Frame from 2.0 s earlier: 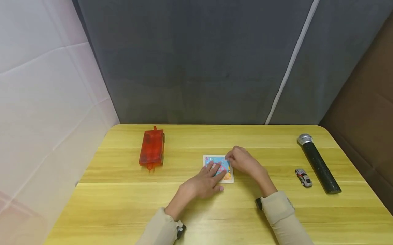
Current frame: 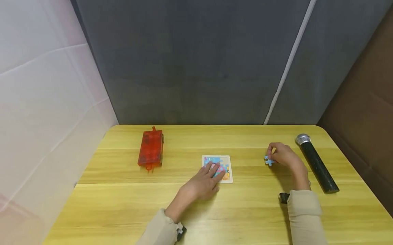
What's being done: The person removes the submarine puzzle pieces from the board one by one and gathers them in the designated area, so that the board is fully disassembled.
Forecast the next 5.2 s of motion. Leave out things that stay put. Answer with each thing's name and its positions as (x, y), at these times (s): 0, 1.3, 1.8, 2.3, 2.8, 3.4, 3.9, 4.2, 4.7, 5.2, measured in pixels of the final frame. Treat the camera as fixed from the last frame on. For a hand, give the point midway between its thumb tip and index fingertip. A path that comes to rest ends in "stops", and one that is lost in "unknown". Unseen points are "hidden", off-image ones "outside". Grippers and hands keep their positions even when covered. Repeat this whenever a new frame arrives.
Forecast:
blue edge puzzle piece: (216, 160) (216, 160) (216, 160) (216, 160) (216, 160) (215, 159) (224, 158) (233, 160) (255, 160) (260, 158)
right hand: (258, 157) (246, 153) (214, 159) (213, 161) (213, 160) (211, 159) (218, 157) (228, 158) (249, 158) (256, 157)

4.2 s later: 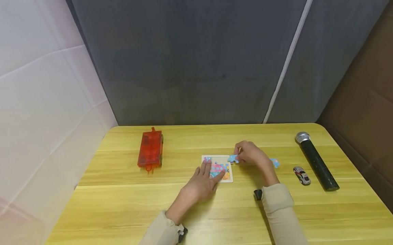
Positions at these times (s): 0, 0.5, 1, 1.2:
blue edge puzzle piece: (233, 159) (255, 159) (260, 157) (259, 157)
right hand: (228, 157) (249, 157) (256, 156) (255, 156)

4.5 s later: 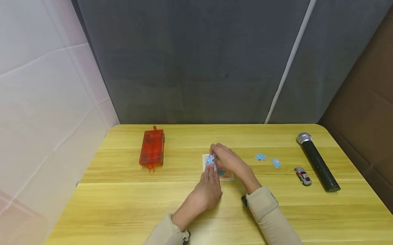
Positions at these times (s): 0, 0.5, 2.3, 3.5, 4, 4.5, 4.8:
blue corner puzzle piece with pink spot: (210, 159) (217, 158) (247, 159) stops
right hand: (205, 157) (209, 156) (236, 155) (220, 166) (219, 164) stops

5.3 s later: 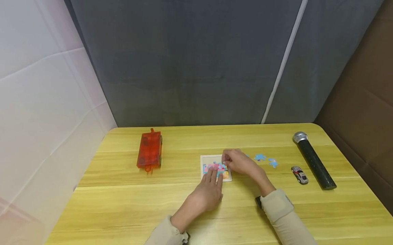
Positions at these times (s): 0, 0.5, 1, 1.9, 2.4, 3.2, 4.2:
pink and blue edge puzzle piece: (222, 167) (260, 171) (278, 174) stops
right hand: (215, 162) (252, 166) (272, 169) unknown

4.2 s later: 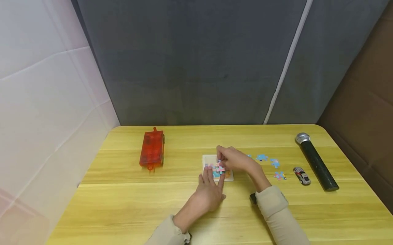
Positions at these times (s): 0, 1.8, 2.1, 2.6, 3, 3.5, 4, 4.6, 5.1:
pink center puzzle piece: (220, 167) (265, 172) stops

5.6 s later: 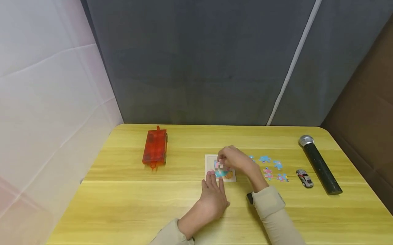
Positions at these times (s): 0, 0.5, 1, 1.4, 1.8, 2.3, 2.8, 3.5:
pink and pale blue puzzle piece: (219, 165) (250, 171) (253, 171) (253, 172) hidden hidden hidden hidden
right hand: (212, 162) (241, 167) (248, 168) (247, 169) (221, 170) (218, 175) (221, 175) (223, 171)

